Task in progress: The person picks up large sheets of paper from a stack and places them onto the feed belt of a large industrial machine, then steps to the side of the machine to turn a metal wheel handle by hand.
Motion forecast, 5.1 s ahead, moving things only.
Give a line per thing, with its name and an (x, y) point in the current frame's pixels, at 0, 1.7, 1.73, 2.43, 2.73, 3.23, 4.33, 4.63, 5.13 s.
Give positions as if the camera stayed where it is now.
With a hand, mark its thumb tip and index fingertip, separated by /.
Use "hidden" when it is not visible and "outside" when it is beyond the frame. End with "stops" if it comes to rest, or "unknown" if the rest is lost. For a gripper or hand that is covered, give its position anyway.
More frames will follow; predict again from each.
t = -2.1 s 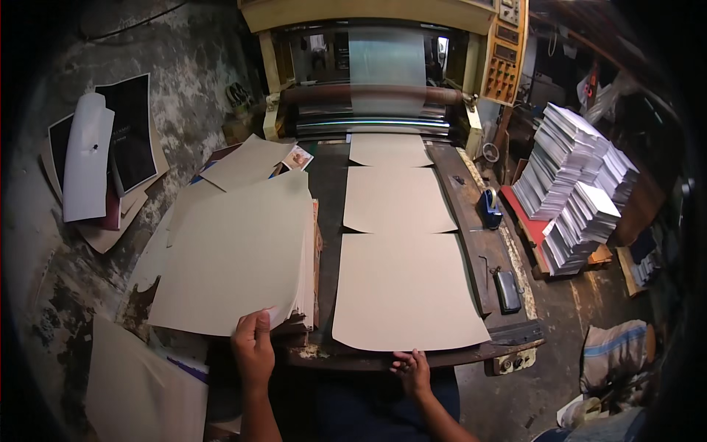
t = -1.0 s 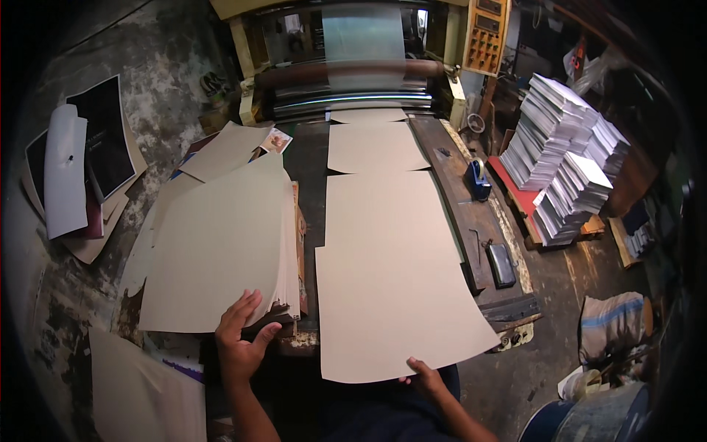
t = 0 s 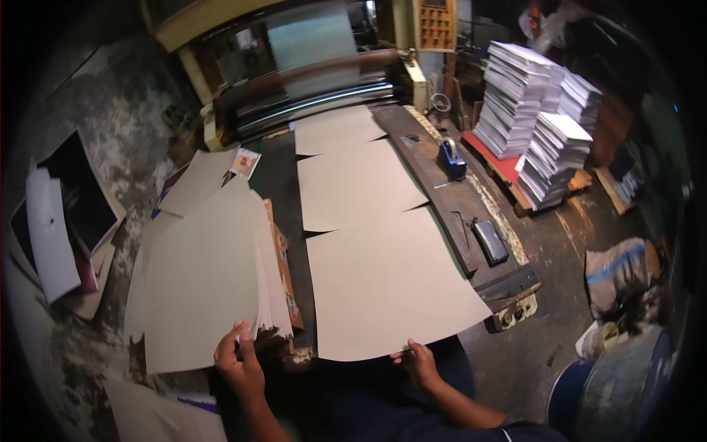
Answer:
large beige paper sheet: (387, 282) (363, 192) stops
large beige paper sheet: (202, 282) (193, 259) (184, 263) (373, 284) (386, 288) (371, 242) (335, 200) stops
large beige paper sheet: hidden hidden hidden (197, 279) (197, 279) (191, 283) (387, 302) (389, 304) (381, 270)
left hand: (242, 333)/(244, 327) (201, 321)/(213, 311) (193, 327)/(203, 317) (256, 344)/(247, 326) (247, 340)/(240, 332) (230, 340)/(239, 338) (296, 369)/(245, 306) (262, 352)/(248, 318) (225, 331)/(239, 324)
right hand: (410, 341)/(402, 342) (602, 331)/(591, 339) (561, 301)/(544, 303) (396, 337)/(389, 343) (395, 345)/(387, 353) (390, 291)/(385, 297) (407, 359)/(399, 364) (407, 359)/(399, 365) (408, 326)/(399, 328)

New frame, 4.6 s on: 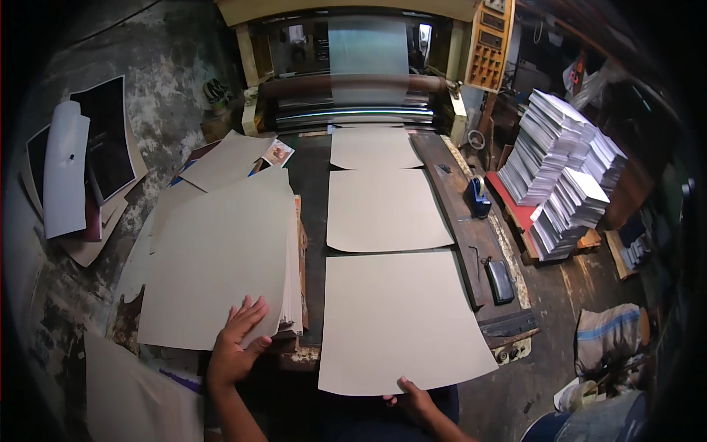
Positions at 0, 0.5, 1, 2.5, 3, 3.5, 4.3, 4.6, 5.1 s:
large beige paper sheet: (400, 320) (397, 287) (371, 151) (371, 151) (371, 151) hidden hidden hidden hidden
large beige paper sheet: (219, 263) (218, 263) (324, 261) (389, 325) (400, 291) (407, 218) stops
large beige paper sheet: hidden hidden hidden hidden hidden hidden (357, 390) (379, 373) (393, 275)
large beige paper sheet: hidden hidden (176, 294) (176, 294) (217, 260) (292, 265) (403, 324) (412, 308) (429, 338)
left hand: (276, 343)/(266, 306) (241, 315)/(253, 310) (301, 372)/(306, 371) (271, 332)/(262, 315) (217, 314)/(230, 318) (284, 368)/(287, 368) (333, 362)/(338, 365) (315, 328)/(330, 333) (318, 363)/(335, 371)
right hand: (402, 377)/(392, 381) (410, 346)/(399, 346) (433, 335)/(409, 321) (410, 379)/(402, 384) (410, 338)/(400, 344) (426, 313)/(394, 306) (439, 365)/(425, 357) (411, 370)/(399, 374) (393, 402)/(395, 393)

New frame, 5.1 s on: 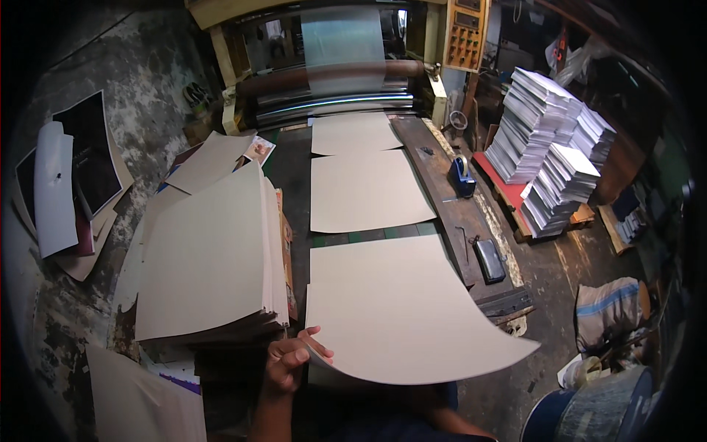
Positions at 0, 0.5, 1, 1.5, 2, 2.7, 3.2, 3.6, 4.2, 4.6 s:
large beige paper sheet: (376, 260) (377, 241) (376, 231) (392, 215) (367, 135) stops
large beige paper sheet: hidden hidden hidden hidden hidden (418, 231) (399, 219) (405, 210) (405, 196) (405, 196)
large beige paper sheet: (403, 320) (407, 311) (406, 291) (414, 309) (392, 319) (394, 301) (387, 264) (388, 244) (392, 288) (394, 318)
left hand: (301, 353)/(320, 359) (291, 349)/(315, 353) (303, 324)/(320, 329) (314, 352)/(323, 358) (327, 240)/(310, 242) (382, 273)/(372, 245) (369, 324)/(388, 304) (367, 302)/(382, 283) (385, 347)/(384, 322) (330, 238)/(304, 234)
right hand: (389, 389)/(391, 380) (390, 348)/(380, 346) (393, 347)/(384, 341) (384, 364)/(382, 358) (389, 375)/(382, 371) (384, 345)/(374, 342) (377, 309)/(369, 305) (378, 302)/(371, 301) (394, 338)/(390, 345) (400, 385)/(396, 386)

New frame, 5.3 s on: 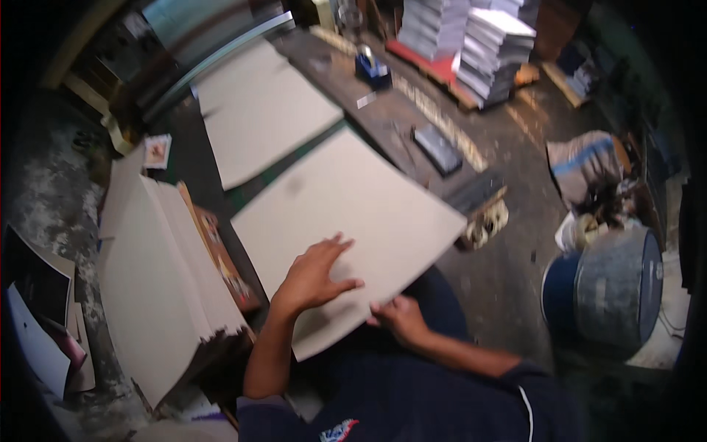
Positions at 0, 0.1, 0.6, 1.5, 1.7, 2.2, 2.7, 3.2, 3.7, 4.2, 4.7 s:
large beige paper sheet: hidden hidden hidden (221, 86) (233, 82) (184, 108) stops
large beige paper sheet: (342, 227) (344, 227) (325, 215) (293, 157) (283, 148) (304, 153) (328, 226) (310, 183) (294, 151) (266, 114) (266, 114)
large beige paper sheet: (149, 287) (149, 287) (149, 287) (149, 287) (149, 287) (149, 287) (149, 287) (149, 287) (145, 293) (223, 232) (329, 246)
left hand: (358, 273)/(348, 237) (366, 310)/(363, 272) (339, 282)/(343, 259) (299, 212)/(307, 190) (295, 207)/(301, 185) (307, 223)/(313, 204) (288, 310)/(268, 273) (210, 332)/(191, 302) (161, 322)/(183, 320) (255, 354)/(239, 329) (226, 339)/(184, 306)
right hand: (380, 301)/(376, 298) (372, 299)/(369, 299) (346, 276)/(349, 268) (304, 199)/(295, 203) (292, 185)/(285, 188) (307, 207)/(302, 206) (370, 287)/(365, 295) (344, 221)/(336, 233) (325, 184)/(316, 197) (311, 251)/(307, 260) (367, 304)/(362, 312)

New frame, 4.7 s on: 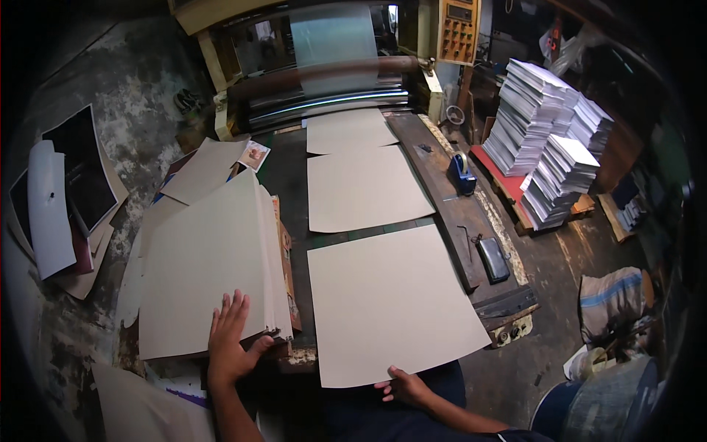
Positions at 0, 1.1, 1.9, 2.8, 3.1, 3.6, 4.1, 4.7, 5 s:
large beige paper sheet: (389, 304) (336, 146) (336, 146) (336, 146) hidden hidden hidden hidden hidden
large beige paper sheet: (204, 271) (313, 269) (397, 325) (380, 275) (353, 212) stops
large beige paper sheet: hidden (174, 292) (174, 292) (188, 268) (264, 291) (373, 312) (387, 319) (383, 309) (374, 289)
left hand: (275, 341)/(246, 297) (317, 372)/(316, 365) (261, 331)/(247, 313) (206, 317)/(225, 322) (314, 367)/(314, 367) (278, 332)/(246, 311) (270, 327)/(252, 311) (260, 332)/(243, 315) (247, 323)/(243, 314)
right hand: (392, 365)/(383, 372) (420, 304)/(401, 307) (412, 379)/(402, 384) (421, 336)/(417, 332) (437, 318)/(410, 308) (417, 356)/(412, 361) (414, 370)/(405, 376) (410, 363)/(398, 368) (408, 335)/(396, 341)

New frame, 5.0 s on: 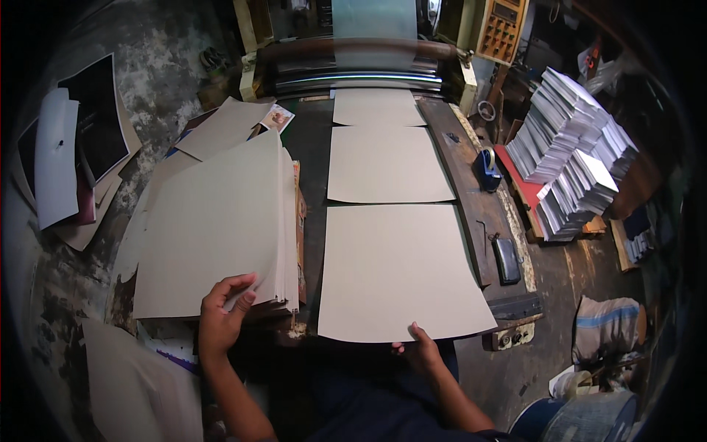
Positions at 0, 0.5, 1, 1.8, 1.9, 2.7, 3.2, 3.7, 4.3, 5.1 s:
large beige paper sheet: (398, 271) (393, 243) (361, 133) (361, 133) (361, 133) (361, 133) hidden hidden hidden hidden
large beige paper sheet: (210, 230) (198, 221) (374, 246) (404, 303) (403, 306) (396, 253) (387, 234) stops
large beige paper sheet: hidden hidden (195, 238) (210, 233) (208, 233) (190, 244) (176, 255) (241, 262) (395, 298) (397, 260)
large beige paper sheet: hidden hidden hidden hidden hidden hidden hidden (144, 284) (144, 284) (201, 233)
left hand: (254, 291)/(249, 280) (206, 278)/(225, 287) (319, 347)/(310, 327) (258, 280)/(259, 278) (256, 280)/(258, 279) (269, 289)/(267, 280) (241, 274)/(250, 274) (305, 336)/(303, 336) (273, 305)/(262, 279) (218, 274)/(232, 276)
right hand: (414, 323)/(401, 328) (414, 301)/(406, 302) (424, 309)/(413, 302) (408, 367)/(401, 370) (408, 369)/(400, 371) (420, 305)/(408, 311) (426, 302)/(418, 293) (439, 291)/(418, 277) (408, 360)/(401, 365) (405, 318)/(396, 322)

